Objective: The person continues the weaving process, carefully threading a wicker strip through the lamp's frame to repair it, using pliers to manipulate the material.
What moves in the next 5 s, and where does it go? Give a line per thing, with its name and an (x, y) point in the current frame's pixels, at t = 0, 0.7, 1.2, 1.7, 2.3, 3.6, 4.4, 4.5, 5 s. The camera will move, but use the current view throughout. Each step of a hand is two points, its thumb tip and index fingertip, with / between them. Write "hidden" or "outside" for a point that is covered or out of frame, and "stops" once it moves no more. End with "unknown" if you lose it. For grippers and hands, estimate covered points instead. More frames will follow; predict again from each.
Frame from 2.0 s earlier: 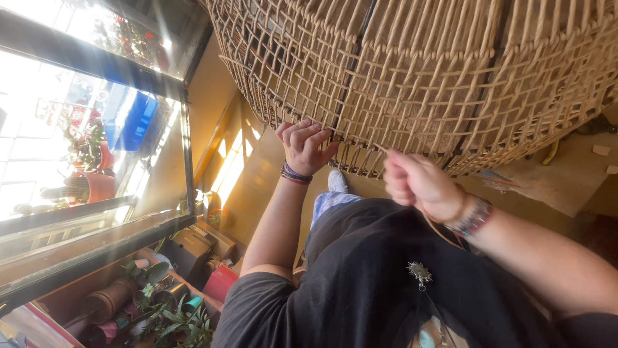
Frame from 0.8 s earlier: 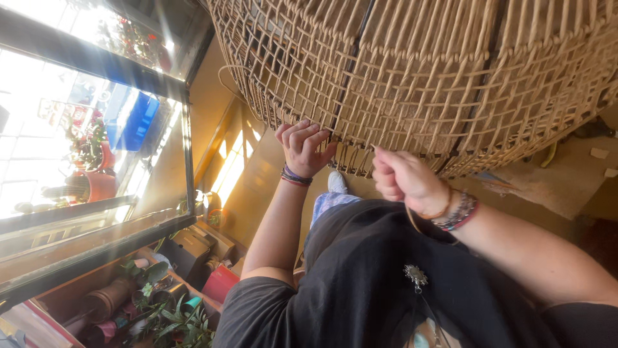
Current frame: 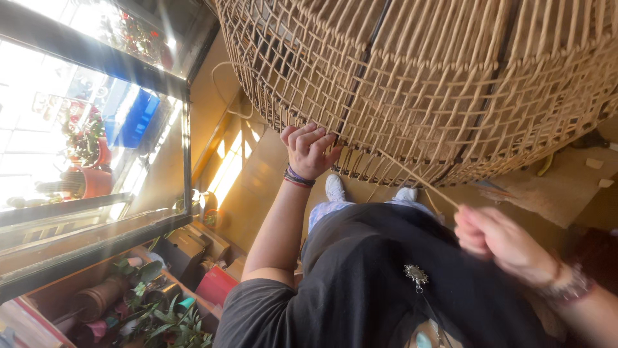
long thin wicker strip: (425, 183) (446, 181) (432, 185) (390, 159) (387, 155) (403, 167) (444, 183) (409, 168) (439, 189)
right hand: (464, 207)/(481, 234) (462, 205)/(478, 228) (475, 211)/(493, 240) (394, 162)/(411, 186) (391, 154)/(407, 179) (420, 179)/(438, 204) (454, 195)/(478, 221) (427, 173)/(435, 205) (454, 203)/(473, 228)

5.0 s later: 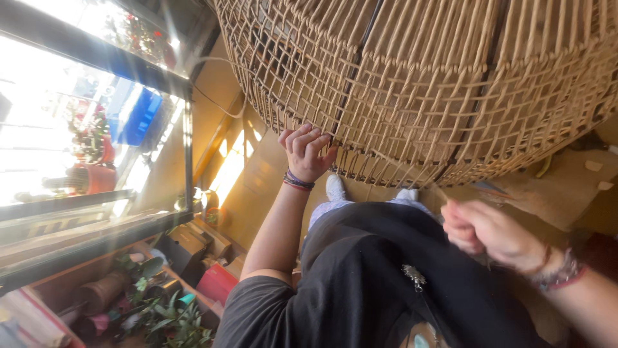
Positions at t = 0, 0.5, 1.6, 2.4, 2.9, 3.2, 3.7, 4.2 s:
long thin wicker strip: (435, 189) (415, 180) (398, 168) (430, 180) (397, 169) (390, 166) (380, 157) (410, 174)
left hand: (338, 148)/(329, 137) (337, 150)/(329, 138) (336, 150)/(329, 138) (339, 147)/(329, 139) (236, 83)/(240, 94) (243, 100)/(236, 56) (360, 159)/(353, 152) (362, 159)/(349, 154)
right hand: (450, 203)/(468, 228) (453, 205)/(473, 231) (415, 173)/(433, 201) (443, 195)/(468, 219) (405, 179)/(397, 190) (392, 169)/(391, 189) (384, 155)/(401, 180) (430, 188)/(449, 207)

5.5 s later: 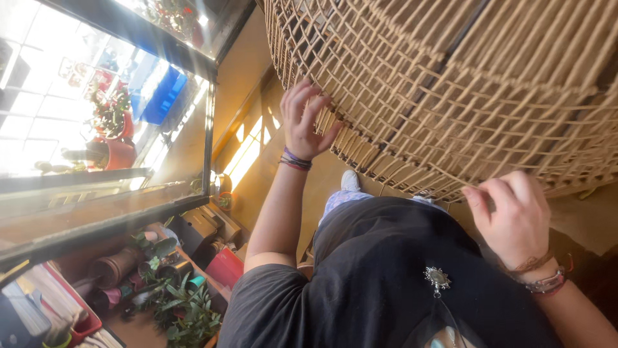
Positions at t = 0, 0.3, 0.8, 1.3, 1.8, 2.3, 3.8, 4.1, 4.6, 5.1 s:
large woven wicker lampshade: (449, 85) (415, 87) (391, 100) (376, 95) (387, 99) (388, 98) (432, 95) (465, 35) outside outside
long thin wicker strip: (449, 178) (452, 178) (466, 186) (471, 190) (459, 188) (457, 182) (465, 181) hidden hidden hidden
left hand: (340, 121)/(329, 98) (348, 130)/(335, 108) (343, 129)/(338, 110) (323, 130)/(322, 94) (332, 120)/(328, 98) (367, 157)/(371, 143) (405, 178)/(410, 162) (425, 188)/(432, 173) (423, 178)/(439, 173) (320, 103)/(323, 92)
right hand: (465, 189)/(480, 194) (466, 184)/(489, 211) (480, 187)/(495, 216) (480, 191)/(496, 221) (470, 188)/(489, 219) (474, 187)/(489, 215) (493, 189)/(500, 189) (590, 136)/outside outside outside

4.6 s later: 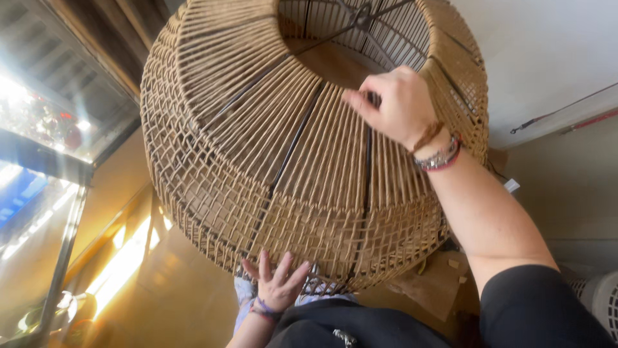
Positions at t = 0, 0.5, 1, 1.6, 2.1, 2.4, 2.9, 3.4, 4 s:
large woven wicker lampshade: (314, 130) (312, 124) (316, 135) (324, 154) (297, 172) stops
long thin wicker strip: hidden hidden hidden hidden (218, 293) outside outside outside outside
left hand: (302, 270)/(311, 265) (201, 210)/(201, 202) (194, 195)/(204, 187) (192, 194)/(197, 165) (204, 280)/(213, 266) (256, 341)/(273, 315) outside outside (242, 304)/(240, 304)
right hand: (347, 98)/(358, 104) (294, 58)/(322, 83) (284, 98)/(324, 69) (184, 214)/(187, 185) (230, 314)/(226, 310) outside outside outside outside

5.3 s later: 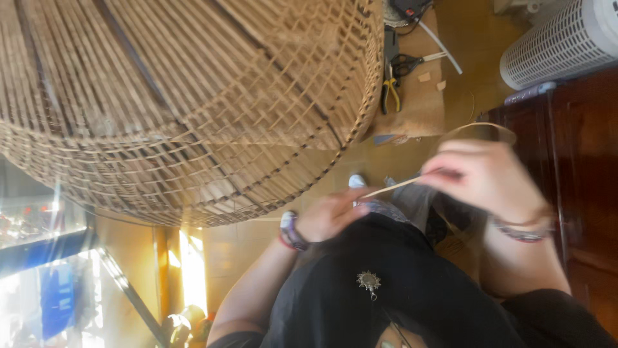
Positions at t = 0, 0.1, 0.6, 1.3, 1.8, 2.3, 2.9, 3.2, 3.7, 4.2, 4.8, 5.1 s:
long thin wicker strip: (394, 187) (407, 180) (419, 143) (410, 134) (401, 128) (374, 112) (268, 228) (172, 278) (66, 242) (39, 225) (38, 219) (102, 215)
yellow and black needle-nose pliers: (390, 87) (390, 87) (390, 87) (390, 87) (390, 87) (382, 94) (288, 221) (217, 260) (174, 233) (114, 228) (133, 237) (144, 254)
left hand: (364, 210)/(375, 190) (404, 188)/(419, 180) (393, 164)/(395, 164) (429, 139)/(412, 106) (400, 133)/(397, 136) (371, 128)/(377, 127) (271, 229)/(264, 233) (176, 278)/(180, 277) (42, 255)/(40, 250) (36, 191)/(36, 192) (43, 189)/(39, 187) (62, 215)/(66, 209)
right hand: (419, 181)/(425, 176) (406, 178)/(414, 177) (444, 127)/(447, 125) (412, 131)/(419, 128) (406, 120)/(408, 124) (384, 104)/(393, 104) (296, 239)/(314, 232) (218, 284)/(206, 276) (179, 269)/(172, 260) (113, 262)/(103, 249) (131, 264)/(140, 257) (141, 284)/(143, 273)

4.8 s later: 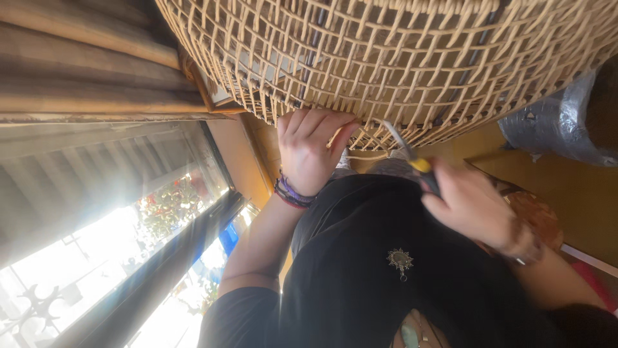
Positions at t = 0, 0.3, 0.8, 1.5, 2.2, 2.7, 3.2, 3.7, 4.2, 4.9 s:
large woven wicker lampshade: (381, 63) (381, 63) (381, 63) (381, 63) (381, 63) (381, 63) (381, 63) (422, 36) (477, 21) (520, 29)
long thin wicker strip: (365, 157) (408, 140) (394, 125) (429, 130) (421, 111) (462, 134) (465, 118) (440, 112) (476, 112) (489, 114)
yellow and black needle-nose pliers: (416, 162) (453, 177) (426, 156) (484, 167) (460, 140) (542, 164) (511, 147) (494, 139) (592, 126) (546, 131)
left hand: (358, 121)/(350, 119) (408, 143)/(403, 135) (382, 124)/(376, 132) (423, 141)/(426, 122) (437, 132)/(407, 117) (491, 157)/(483, 129) (464, 115)/(448, 132) (432, 134)/(437, 129) (437, 132)/(443, 135) (486, 115)/(468, 128)
right hand: (430, 191)/(431, 183) (460, 207)/(452, 197) (442, 193)/(413, 185) (493, 192)/(492, 168) (462, 161)/(459, 158) (551, 180)/(536, 159) (525, 170)/(497, 173) (505, 159)/(502, 149) (617, 137)/(600, 116) (562, 154)/(521, 157)

